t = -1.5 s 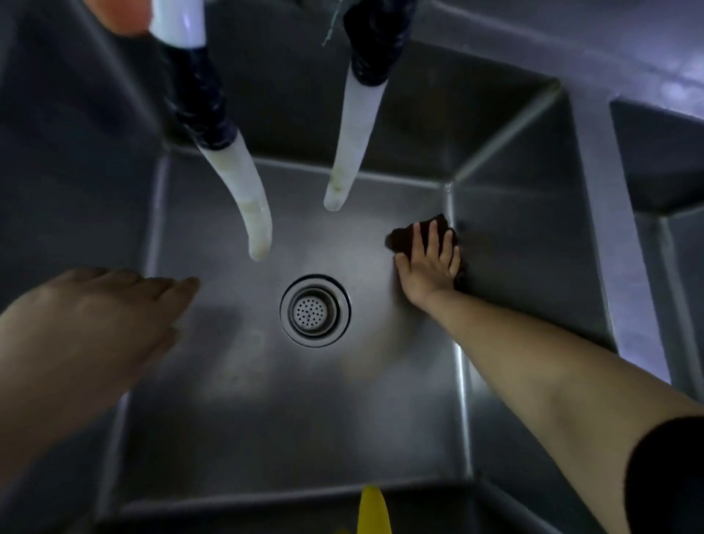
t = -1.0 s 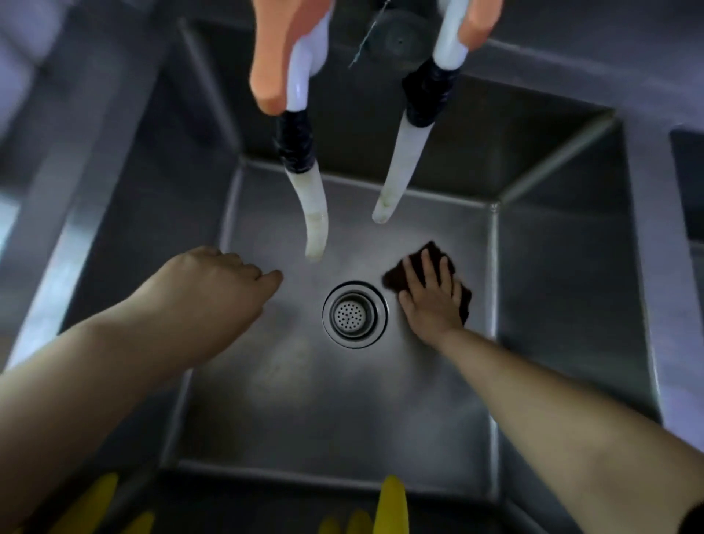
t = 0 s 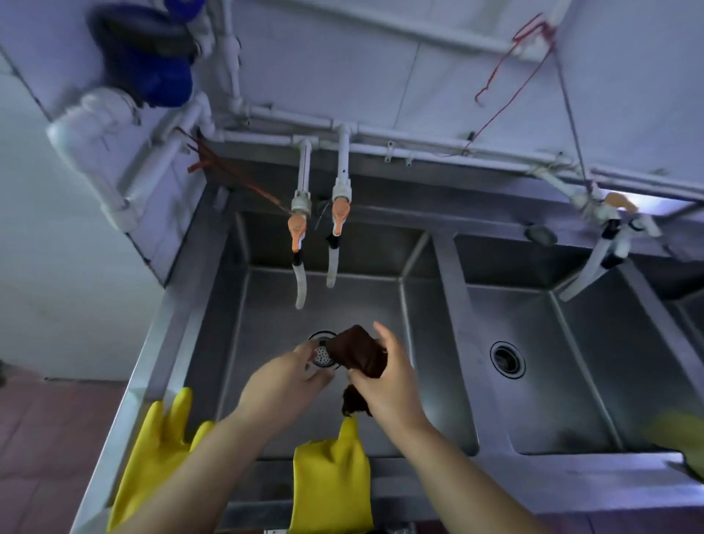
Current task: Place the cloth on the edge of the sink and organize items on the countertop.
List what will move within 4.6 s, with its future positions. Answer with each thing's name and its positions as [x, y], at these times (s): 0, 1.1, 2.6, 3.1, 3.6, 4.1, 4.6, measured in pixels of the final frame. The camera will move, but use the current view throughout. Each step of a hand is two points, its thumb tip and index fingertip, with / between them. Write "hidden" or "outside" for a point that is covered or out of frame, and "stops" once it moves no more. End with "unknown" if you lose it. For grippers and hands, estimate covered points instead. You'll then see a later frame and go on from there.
dark brown cloth: [359, 358] [590, 455] outside outside outside outside outside
left hand: [330, 365]/[320, 343] [519, 400]/[520, 384] outside outside outside outside outside
right hand: [349, 368]/[371, 321] [568, 433]/[569, 423] outside outside outside outside outside

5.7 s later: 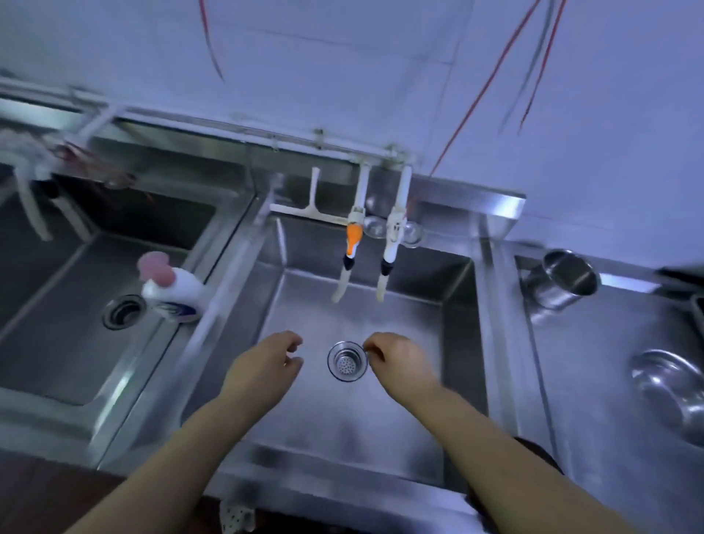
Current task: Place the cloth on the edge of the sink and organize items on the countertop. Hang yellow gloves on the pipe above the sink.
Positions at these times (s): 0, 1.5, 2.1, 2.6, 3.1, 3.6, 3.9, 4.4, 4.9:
white soap bottle with pink pump: [174, 293] [416, 338] [451, 224] [450, 221] [452, 224] [452, 224] hidden hidden hidden
left hand: [298, 352]/[301, 335] [315, 304]/[322, 298] [378, 283]/[382, 276] [379, 289]/[383, 283] [354, 287]/[356, 278] [80, 379]/[95, 363] outside outside outside
right hand: [371, 350]/[364, 348] [410, 309]/[421, 303] [465, 202]/[471, 201] [459, 195]/[466, 193] [421, 269]/[423, 271] [208, 342]/[213, 351] outside outside outside

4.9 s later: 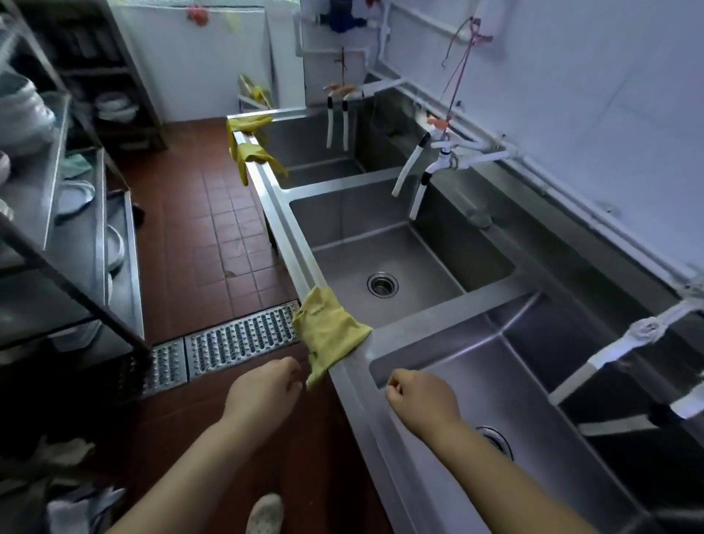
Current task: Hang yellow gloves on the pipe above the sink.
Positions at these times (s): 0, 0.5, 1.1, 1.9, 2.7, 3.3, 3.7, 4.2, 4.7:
yellow-green cloth: [327, 330] [331, 337] [324, 307] [356, 297] [349, 345] [360, 350] [358, 352] [372, 340] [478, 378]
left hand: [299, 376]/[300, 365] [320, 290]/[308, 278] [323, 262]/[329, 257] [381, 224]/[388, 223] [288, 320]/[291, 321] [337, 296]/[345, 290] [332, 316]/[349, 299] [336, 332]/[347, 324] [445, 342]/[457, 326]
right hand: [391, 380]/[394, 391] [374, 320]/[372, 333] [360, 283]/[340, 253] [377, 297]/[373, 291] [358, 382]/[356, 377] [402, 340]/[400, 342] [375, 323]/[382, 320] [386, 322]/[387, 320] [497, 381]/[511, 383]

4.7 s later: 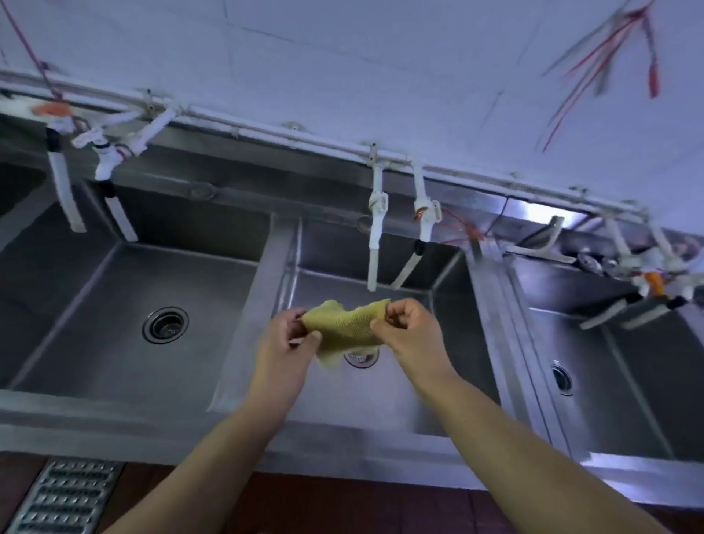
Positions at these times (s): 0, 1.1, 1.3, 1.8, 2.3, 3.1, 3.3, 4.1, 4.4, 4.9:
yellow-green cloth: [345, 327] outside outside outside outside outside outside outside hidden hidden
left hand: [314, 333]/[309, 312] outside outside outside outside outside/[701, 341] outside [689, 509]/[664, 503] outside outside
right hand: [372, 324]/[383, 317] outside outside outside outside outside outside [686, 438]/[696, 445] outside outside

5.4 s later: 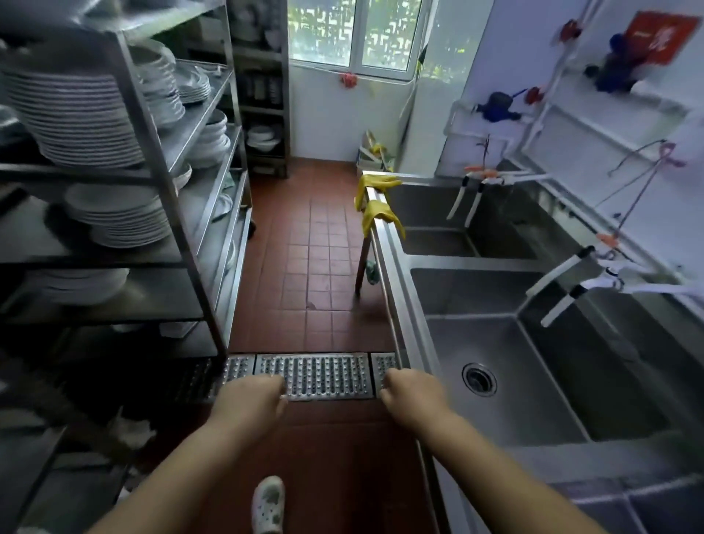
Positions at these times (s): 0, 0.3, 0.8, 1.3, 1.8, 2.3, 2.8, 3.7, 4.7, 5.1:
yellow rubber glove: [380, 215] [380, 215] [380, 215] [380, 215] [379, 217] [380, 214] [374, 199] [372, 188] [376, 187] [383, 223]
yellow rubber glove: [375, 185] [375, 185] [375, 185] [375, 185] [375, 185] [375, 185] [375, 185] [371, 184] [369, 182] [381, 217]
left hand: [287, 393]/[279, 389] [281, 279]/[276, 279] [320, 217]/[316, 218] [353, 182]/[352, 184] [376, 192]/[377, 193] [377, 190]/[380, 187] [368, 173]/[373, 169] [366, 166]/[366, 169] [383, 163]/[384, 166] [391, 192]/[392, 194]
right hand: [383, 384]/[389, 383] [359, 288]/[364, 292] [387, 238]/[390, 245] [400, 201]/[401, 207] [396, 197]/[396, 203] [395, 196]/[394, 193] [393, 183]/[390, 183] [385, 169]/[387, 167] [388, 169]/[388, 169] [385, 203]/[390, 205]

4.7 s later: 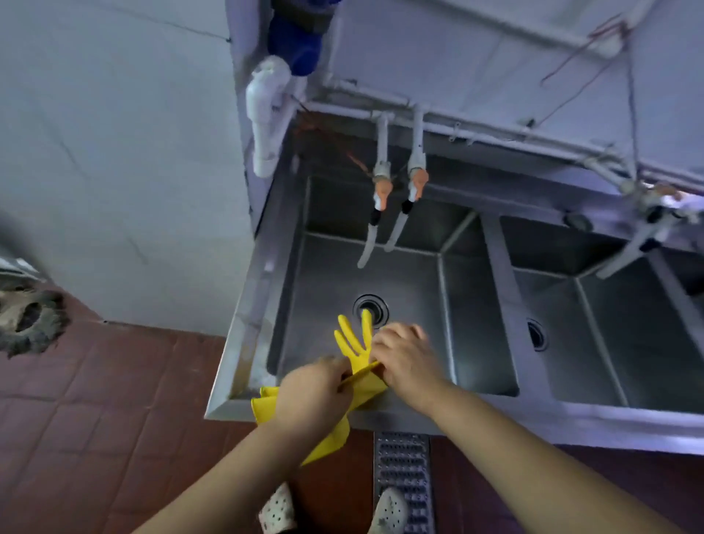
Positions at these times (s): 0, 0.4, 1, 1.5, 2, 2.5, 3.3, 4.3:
yellow rubber glove: [341, 396] [519, 430] outside outside outside outside outside outside
yellow rubber glove: [324, 413] [503, 431] outside outside outside outside outside outside
left hand: [348, 377]/[345, 373] [525, 410]/[514, 405] outside outside outside outside outside outside
right hand: [383, 373]/[377, 371] [588, 444]/[594, 436] outside outside outside outside outside outside

